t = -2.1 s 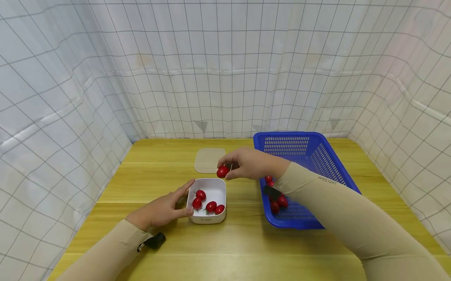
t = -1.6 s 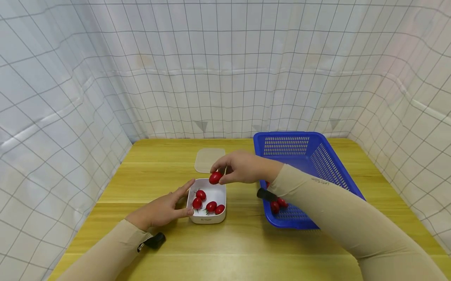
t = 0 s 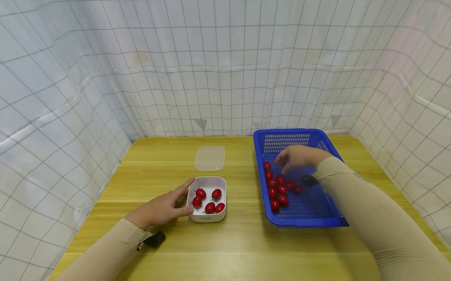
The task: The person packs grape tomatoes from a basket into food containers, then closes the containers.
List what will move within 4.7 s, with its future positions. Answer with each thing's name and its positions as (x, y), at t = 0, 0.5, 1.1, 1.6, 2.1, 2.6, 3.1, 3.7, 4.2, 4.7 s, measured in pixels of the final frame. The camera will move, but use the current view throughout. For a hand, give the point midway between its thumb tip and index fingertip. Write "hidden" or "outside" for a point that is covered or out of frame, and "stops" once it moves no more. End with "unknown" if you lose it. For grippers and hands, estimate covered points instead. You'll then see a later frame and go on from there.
red grape tomato: (297, 190) (297, 190) (298, 189) (297, 188) (295, 181) (265, 168) (220, 178) (210, 192) stops
right hand: (271, 170) (292, 185) (293, 189) (292, 190) (290, 183) (259, 172) (214, 181) (208, 173) (267, 167) (272, 167)

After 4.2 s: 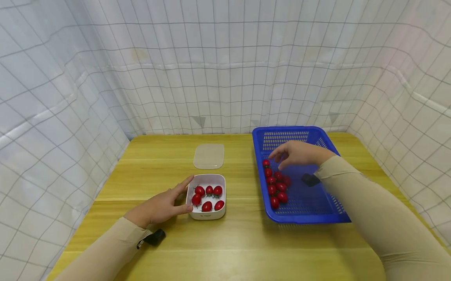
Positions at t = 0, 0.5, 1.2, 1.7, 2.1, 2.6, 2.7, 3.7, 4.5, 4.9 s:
red grape tomato: (266, 163) (266, 163) (266, 163) (266, 163) (266, 164) (267, 158) (267, 155) (244, 150) (215, 171) (210, 175)
right hand: (266, 164) (271, 164) (259, 163) (258, 166) (258, 166) (259, 160) (259, 158) (235, 154) (207, 177) (202, 180)

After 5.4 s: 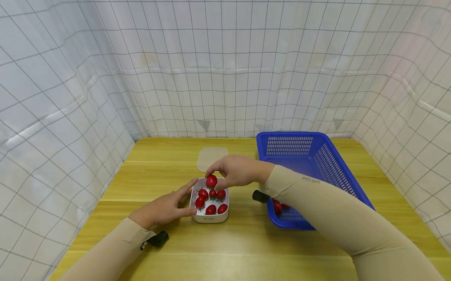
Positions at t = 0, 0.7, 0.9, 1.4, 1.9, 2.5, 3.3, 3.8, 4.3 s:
red grape tomato: (211, 181) (212, 200) stops
red grape tomato: (290, 185) (290, 185) (290, 185) (290, 185) (290, 185) (285, 182) (283, 183) (283, 183) (284, 178)
right hand: (204, 185) (221, 166) (240, 156) (274, 172) (283, 183) (282, 184) (279, 185) (278, 184) (278, 180)

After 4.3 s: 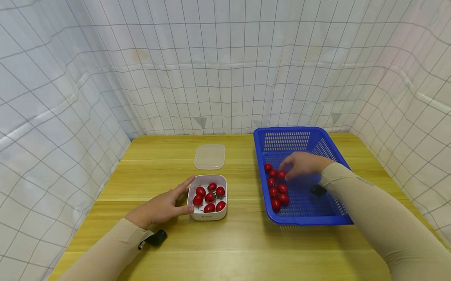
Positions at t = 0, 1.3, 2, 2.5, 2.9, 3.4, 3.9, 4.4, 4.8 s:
red grape tomato: (282, 174) (267, 160) (231, 169) (216, 175) (216, 197) stops
right hand: (275, 177) (259, 163) (224, 172) (209, 177) (209, 171) (244, 155) (265, 164) (269, 174) (266, 176)

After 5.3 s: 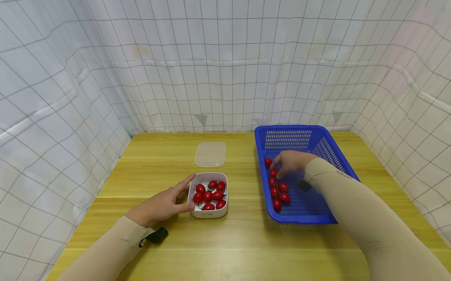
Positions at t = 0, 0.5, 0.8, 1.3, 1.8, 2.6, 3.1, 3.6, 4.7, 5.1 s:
red grape tomato: (273, 173) (273, 173) (273, 173) (273, 173) (275, 168) (255, 152) (222, 171) (212, 178) (199, 205) (199, 205)
right hand: (267, 175) (267, 176) (267, 176) (266, 176) (268, 171) (247, 156) (215, 174) (205, 179) (260, 146) (262, 158)

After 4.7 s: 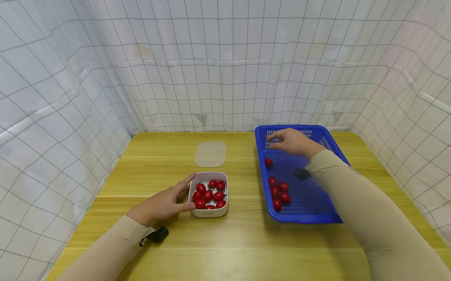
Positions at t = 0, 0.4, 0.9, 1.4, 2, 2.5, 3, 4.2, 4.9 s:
red grape tomato: (268, 162) (268, 162) (268, 163) (268, 163) (268, 163) (268, 163) (268, 164) (226, 160) (205, 180)
right hand: (260, 146) (262, 158) (260, 165) (260, 167) (260, 167) (261, 167) (260, 166) (218, 166) (197, 183)

